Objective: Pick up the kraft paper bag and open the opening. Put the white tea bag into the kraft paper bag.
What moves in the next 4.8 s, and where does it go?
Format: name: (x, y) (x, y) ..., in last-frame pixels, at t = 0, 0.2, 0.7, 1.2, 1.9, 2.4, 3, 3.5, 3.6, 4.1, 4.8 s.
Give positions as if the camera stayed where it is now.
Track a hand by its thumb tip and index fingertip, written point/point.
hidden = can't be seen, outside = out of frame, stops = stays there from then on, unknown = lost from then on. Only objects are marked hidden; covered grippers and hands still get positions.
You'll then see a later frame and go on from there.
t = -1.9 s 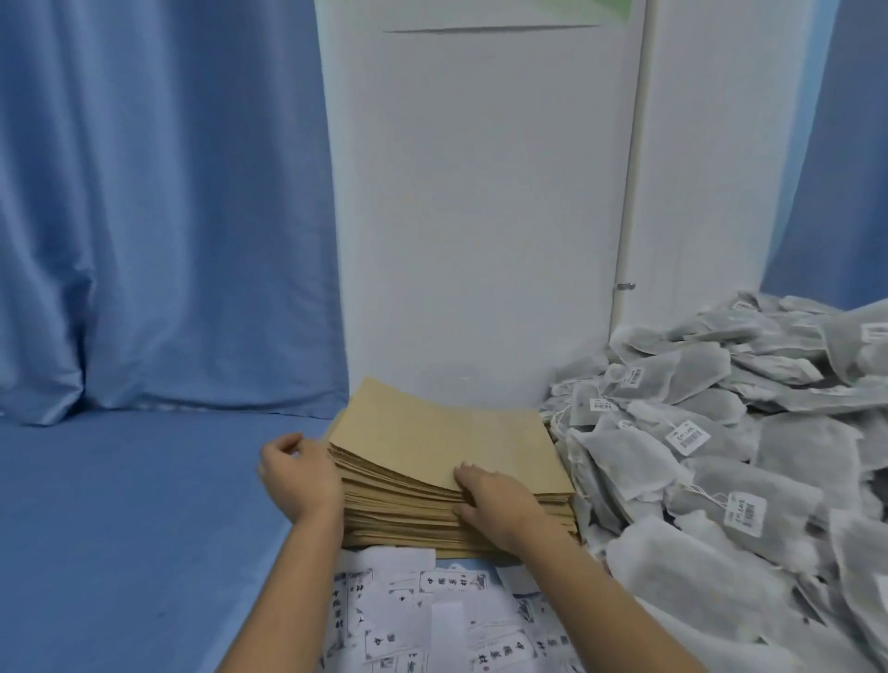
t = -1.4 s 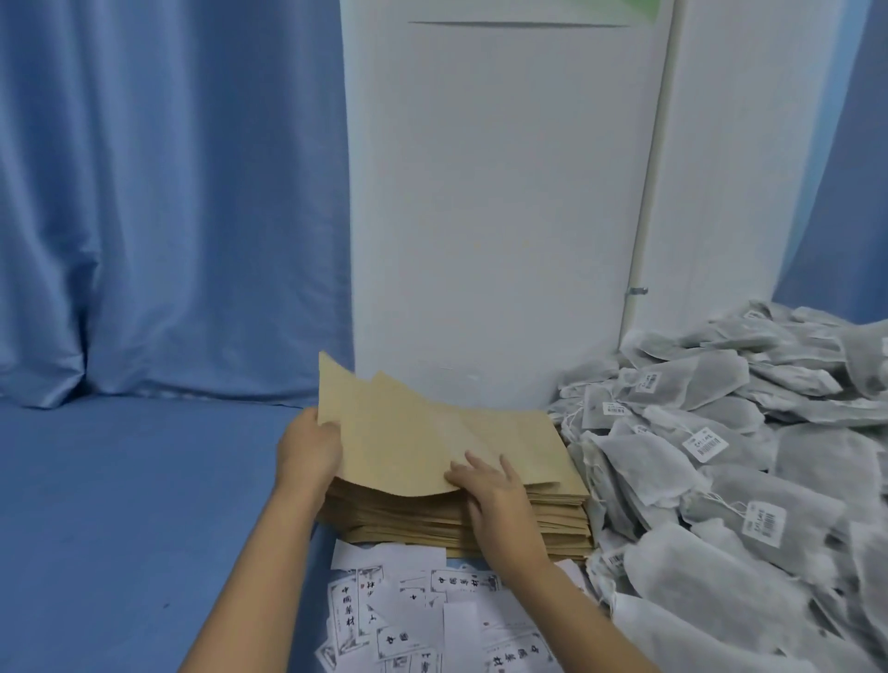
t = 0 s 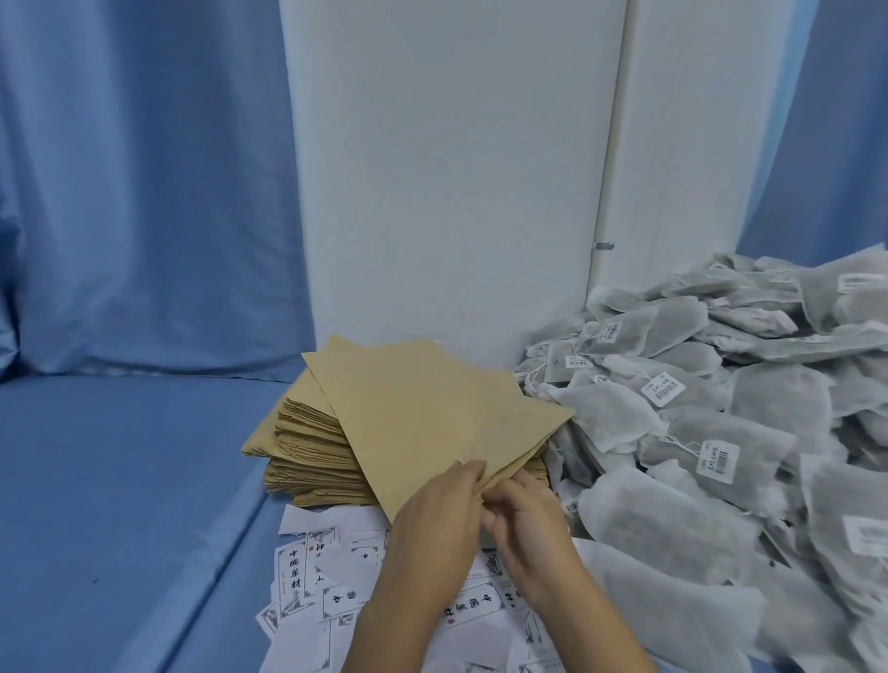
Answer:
kraft paper bag: (427, 416) (432, 420) (434, 427) (456, 419) (426, 413) (437, 445) (451, 446) (455, 435) (452, 421) (449, 442) (457, 455)
left hand: (474, 478)/(489, 451) (497, 516)/(497, 474) (491, 583)/(498, 518) (397, 528)/(417, 442) (404, 482)/(422, 457) (405, 498)/(379, 450) (434, 483)/(433, 447) (375, 486)/(380, 439) (357, 491)/(351, 437) (383, 490)/(384, 448) (400, 460)/(406, 424)
right hand: (478, 493)/(473, 470) (482, 490)/(499, 498) (484, 504)/(509, 512) (542, 459)/(529, 448) (502, 502)/(453, 426) (523, 495)/(519, 438) (533, 463)/(526, 449) (561, 479)/(558, 427) (558, 494)/(553, 424) (544, 496)/(512, 422) (598, 446)/(559, 433)

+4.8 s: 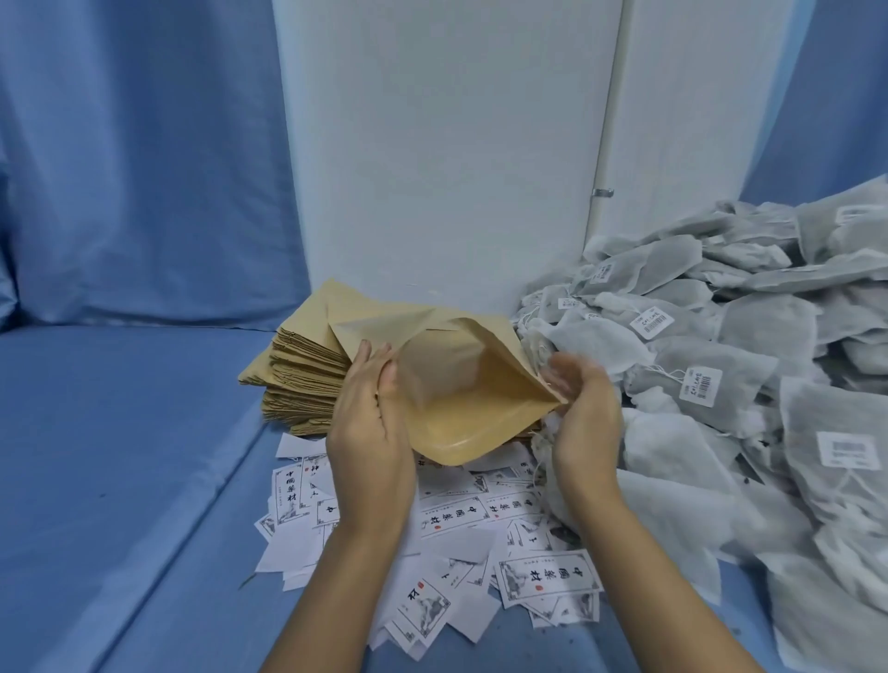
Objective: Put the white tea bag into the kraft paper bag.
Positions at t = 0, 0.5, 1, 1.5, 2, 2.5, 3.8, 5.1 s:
kraft paper bag: (444, 375) (463, 364) (477, 370) (476, 372) (460, 358) (452, 357) (450, 359) (435, 361)
white tea bag: (655, 525) (655, 525) (655, 525) (639, 527) (597, 468) (536, 473) (535, 498) (415, 375)
plump white tea bag: (680, 461) (648, 445) (641, 441) (629, 453) (609, 420) (640, 464) (664, 480) (664, 480)
left hand: (385, 367)/(392, 335) (396, 358)/(396, 330) (405, 362)/(404, 337) (403, 363)/(405, 337) (367, 355)/(367, 339) (355, 352)/(365, 340) (358, 356)/(366, 343) (410, 360)/(421, 343)
right hand: (582, 365)/(544, 353) (635, 439)/(651, 408) (608, 423)/(590, 396) (564, 513)/(580, 405) (559, 440)/(579, 352) (516, 492)/(515, 395) (508, 459)/(502, 407) (461, 352)/(451, 366)

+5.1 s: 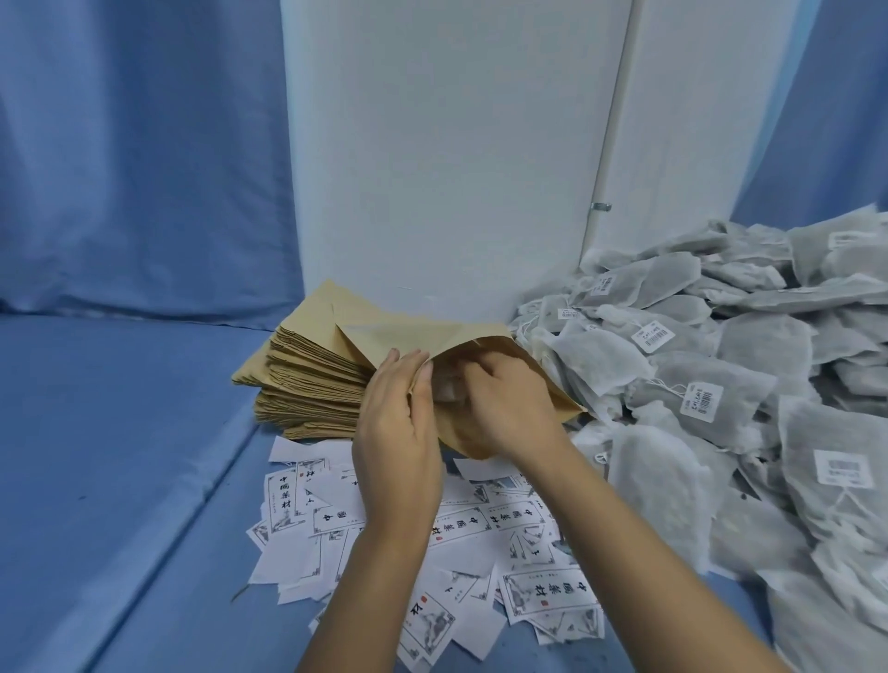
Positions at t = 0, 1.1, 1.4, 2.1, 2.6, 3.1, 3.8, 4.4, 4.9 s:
kraft paper bag: (447, 368) (477, 377) (481, 378) (476, 372) (473, 362) (458, 352) (450, 346) (451, 350) (449, 364)
white tea bag: (450, 384) (470, 355) (470, 354) (460, 347) (454, 336) (440, 325) (432, 322) (431, 325) hidden
white tea bag with barcode tag: (601, 359) (601, 360) (602, 348) (602, 360) (605, 350) (560, 385) (528, 410) (537, 428) (499, 408)
left hand: (423, 367)/(430, 349) (423, 363)/(417, 346) (418, 359)/(410, 341) (395, 354)/(391, 336) (380, 348)/(383, 341) (363, 341)/(366, 334) (350, 341)/(354, 347) (352, 344)/(356, 339) (414, 368)/(419, 353)
right hand: (469, 360)/(457, 373) (581, 434)/(568, 419) (575, 425)/(582, 391) (558, 415)/(564, 377) (594, 405)/(592, 368) (559, 418)/(593, 375) (557, 453)/(521, 416) (556, 428)/(556, 419) (529, 408)/(501, 396)

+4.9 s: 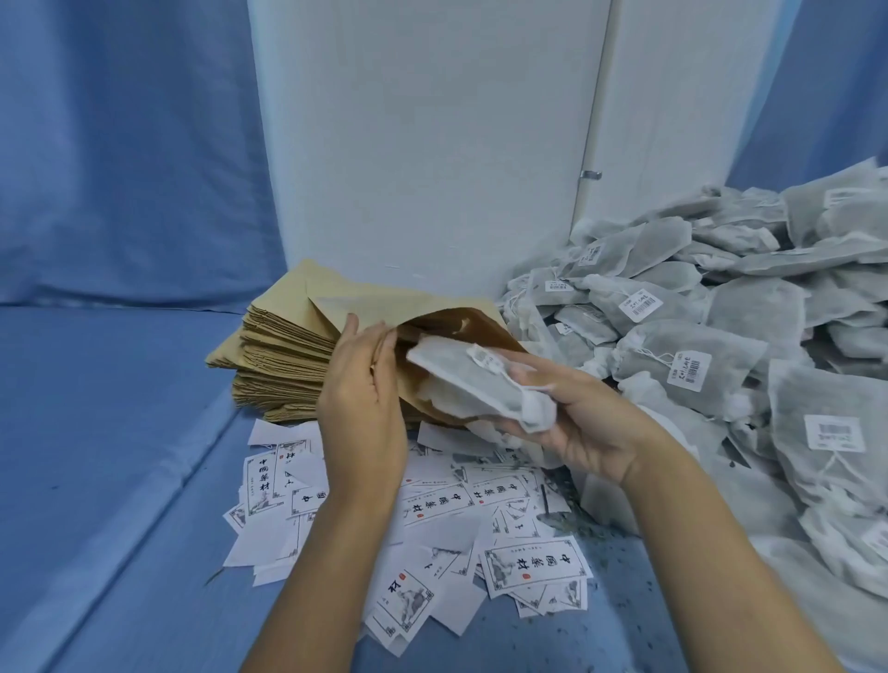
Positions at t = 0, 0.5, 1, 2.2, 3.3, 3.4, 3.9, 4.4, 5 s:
kraft paper bag: (423, 337) (450, 344) (436, 346) (429, 342) (415, 333) (414, 332) (414, 337) stops
white tea bag with barcode tag: (479, 382) hidden hidden (392, 317) (383, 310) (381, 308) (380, 312) (380, 312) hidden
white tea bag with barcode tag: hidden hidden hidden (526, 378) (530, 360) (531, 361) (545, 367) (533, 362) (476, 386)
left hand: (386, 342)/(392, 326) (435, 339)/(434, 330) (393, 334)/(402, 327) (315, 324)/(347, 339) (300, 318)/(331, 349) (295, 317)/(324, 350) (294, 320)/(326, 352) (293, 322)/(318, 349) (376, 339)/(388, 327)
right hand: (506, 379)/(479, 368) (441, 329)/(431, 330) (445, 336)/(431, 347) (542, 390)/(540, 366) (582, 351)/(557, 340) (575, 351)/(554, 343) (542, 386)/(592, 338) (544, 370)/(541, 383) (503, 392)/(467, 364)

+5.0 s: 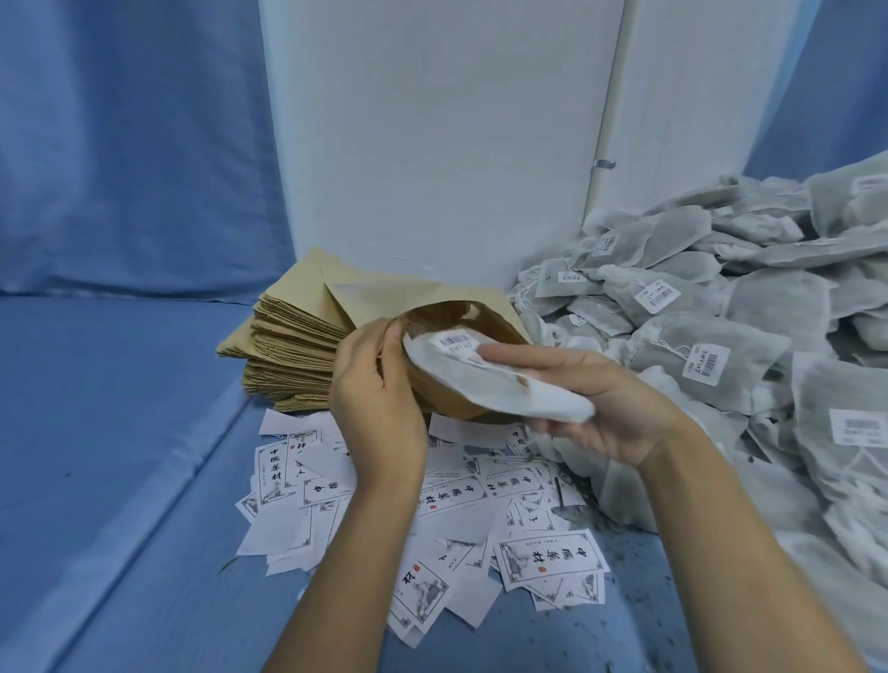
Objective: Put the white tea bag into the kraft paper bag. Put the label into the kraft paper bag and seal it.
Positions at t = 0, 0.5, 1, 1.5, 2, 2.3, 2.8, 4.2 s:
kraft paper bag: (430, 333) (465, 333) stops
white tea bag with barcode tag: (493, 377) (472, 335) (459, 327) (449, 330) (453, 318) (455, 318) (452, 320) hidden
white paper label: hidden hidden hidden hidden (481, 472) (475, 461) (514, 324) (498, 334)
left hand: (389, 328)/(401, 317) (430, 333)/(437, 320) (415, 325)/(419, 321) (406, 331)/(410, 312) (389, 329)/(388, 312) (396, 325)/(391, 308) (396, 329)/(394, 313) (432, 364)/(427, 379)
right hand: (520, 384)/(483, 354) (475, 334)/(452, 330) (488, 305)/(474, 345) (481, 317)/(479, 332) (471, 468)/(457, 450) (461, 442)/(448, 443) (542, 333)/(534, 323) (436, 336)/(418, 397)

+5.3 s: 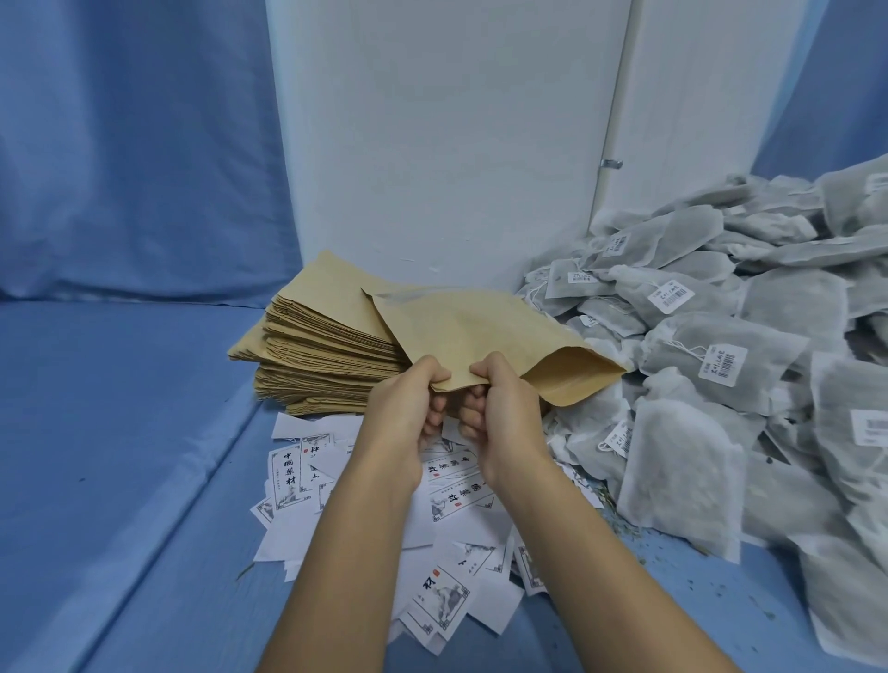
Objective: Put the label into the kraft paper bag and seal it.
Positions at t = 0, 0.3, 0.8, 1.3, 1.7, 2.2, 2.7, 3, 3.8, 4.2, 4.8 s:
kraft paper bag: (483, 340) (485, 340) (487, 340) (474, 339) (460, 340) (440, 337) (403, 335) (388, 333) (377, 332) (420, 337) (441, 342)
left hand: (450, 375)/(442, 383) (444, 374)/(434, 382) (430, 367)/(422, 376) (433, 366)/(435, 377) (440, 364)/(438, 379) (456, 366)/(458, 389) (446, 371)/(437, 388) (450, 376)/(447, 394) (409, 367)/(407, 382) (430, 374)/(446, 394) (435, 376)/(435, 393)
right hand: (471, 370)/(488, 386) (475, 370)/(490, 388) (489, 370)/(500, 386) (482, 370)/(495, 386) (475, 370)/(491, 386) (470, 370)/(482, 390) (481, 380)/(501, 395) (473, 381)/(485, 399) (461, 379)/(486, 396) (481, 376)/(498, 401) (476, 380)/(482, 398)

